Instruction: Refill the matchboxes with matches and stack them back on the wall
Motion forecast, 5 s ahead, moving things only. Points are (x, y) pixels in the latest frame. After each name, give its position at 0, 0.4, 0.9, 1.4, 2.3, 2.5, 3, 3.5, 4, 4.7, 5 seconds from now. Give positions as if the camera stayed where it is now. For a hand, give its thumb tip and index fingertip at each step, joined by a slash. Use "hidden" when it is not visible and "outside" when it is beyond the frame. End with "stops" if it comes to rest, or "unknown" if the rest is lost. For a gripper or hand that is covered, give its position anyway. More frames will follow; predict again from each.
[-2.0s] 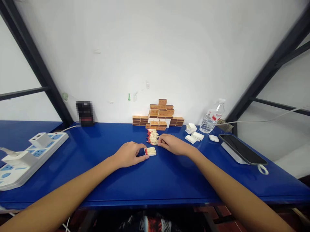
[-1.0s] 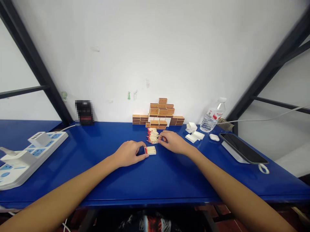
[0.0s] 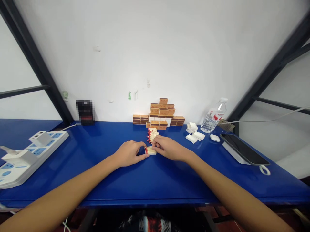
right hand: (155, 148)/(156, 149) (154, 148)/(155, 150) (149, 149)/(150, 150) (150, 142)/(150, 143) (149, 143)/(151, 144) (150, 144)/(152, 145) (154, 140)/(154, 141) (161, 139)/(162, 140) (158, 144)/(160, 146) (155, 143)/(157, 145) (151, 145)/(153, 147)

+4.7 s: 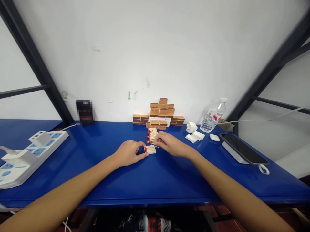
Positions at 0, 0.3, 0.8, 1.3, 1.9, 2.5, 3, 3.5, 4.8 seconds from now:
white matchbox tray full of matches: (150, 150) (150, 149) (150, 149) (150, 149) (151, 149) (150, 150) (150, 149) (151, 149) (155, 142)
brown matchbox sleeve: (180, 117) (180, 117) (180, 117) (180, 117) (180, 117) (180, 117) (180, 116) (183, 107) (142, 135)
left hand: (148, 154)/(146, 149) (149, 153)/(145, 150) (149, 153)/(145, 149) (148, 154)/(146, 149) (148, 153)/(146, 148) (149, 153)/(146, 149) (148, 153)/(146, 149) (150, 149)/(146, 136) (142, 138)/(141, 132)
right hand: (155, 142)/(157, 145) (151, 144)/(152, 146) (152, 145)/(153, 146) (153, 145)/(153, 146) (155, 141)/(153, 143) (183, 120)/(183, 122) (181, 116)/(186, 118) (185, 107)/(187, 111) (158, 146)/(157, 139)

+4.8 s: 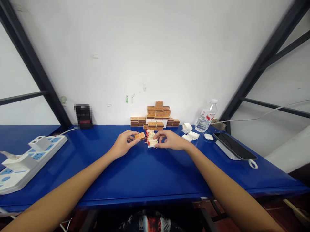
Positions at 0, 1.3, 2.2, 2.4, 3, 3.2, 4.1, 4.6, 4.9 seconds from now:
white matchbox tray full of matches: (153, 143) (151, 140) (150, 135) (150, 134) (149, 134) (147, 131) (146, 132) hidden hidden
brown matchbox sleeve: (140, 136) (142, 140) (143, 137) (143, 136) (142, 134) (141, 132) (141, 133) (140, 132) (135, 123)
left hand: (140, 140)/(139, 134) (141, 142)/(143, 137) (141, 139)/(141, 134) (141, 138)/(140, 132) (141, 137)/(139, 130) (139, 135)/(137, 128) (139, 135)/(137, 128) (139, 134)/(136, 129) (133, 125)/(131, 121)
right hand: (155, 147)/(155, 141) (154, 141)/(152, 136) (153, 134)/(152, 132) (152, 135)/(151, 132) (149, 134)/(150, 128) (150, 132)/(155, 121) (142, 143)/(144, 129) unknown

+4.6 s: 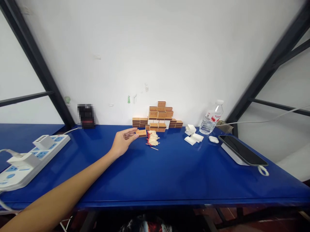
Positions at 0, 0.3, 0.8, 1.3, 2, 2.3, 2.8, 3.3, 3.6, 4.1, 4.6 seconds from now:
brown matchbox sleeve: (141, 133) (136, 123) (136, 114) (144, 116) stops
white matchbox tray: (191, 128) (191, 128) (191, 128) (191, 128) (191, 126) (190, 126) (182, 119) (146, 151) (147, 153) (146, 157) (149, 154)
left hand: (140, 135)/(137, 129) (134, 126)/(132, 121) (136, 114)/(134, 112) (142, 117)/(142, 116) (139, 138)/(140, 137) (137, 140)/(138, 138) (143, 146)/(145, 143) (150, 155)/(150, 151) (149, 159)/(148, 152) (144, 165)/(144, 154) (148, 160)/(145, 153)

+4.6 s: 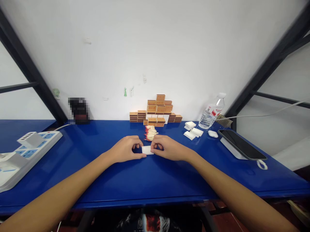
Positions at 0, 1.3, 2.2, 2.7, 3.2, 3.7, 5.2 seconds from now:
right hand: (153, 150)/(153, 151) (151, 148)/(152, 148) (153, 145)/(152, 146) (151, 148)/(149, 149) (151, 149)/(151, 150) (155, 143)/(156, 140) (163, 145)/(163, 146)

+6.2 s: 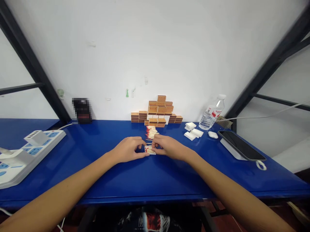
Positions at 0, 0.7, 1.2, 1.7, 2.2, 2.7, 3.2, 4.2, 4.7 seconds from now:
red-tipped match: hidden hidden hidden (156, 143) (156, 143) (157, 141) (148, 148) hidden hidden
right hand: (154, 150)/(154, 149) (152, 149)/(152, 150) (153, 145)/(154, 146) (159, 145)/(162, 145) (156, 141)/(161, 145) (161, 140)/(163, 143) (152, 148)/(152, 151) (151, 144)/(151, 143) (154, 141)/(154, 143)

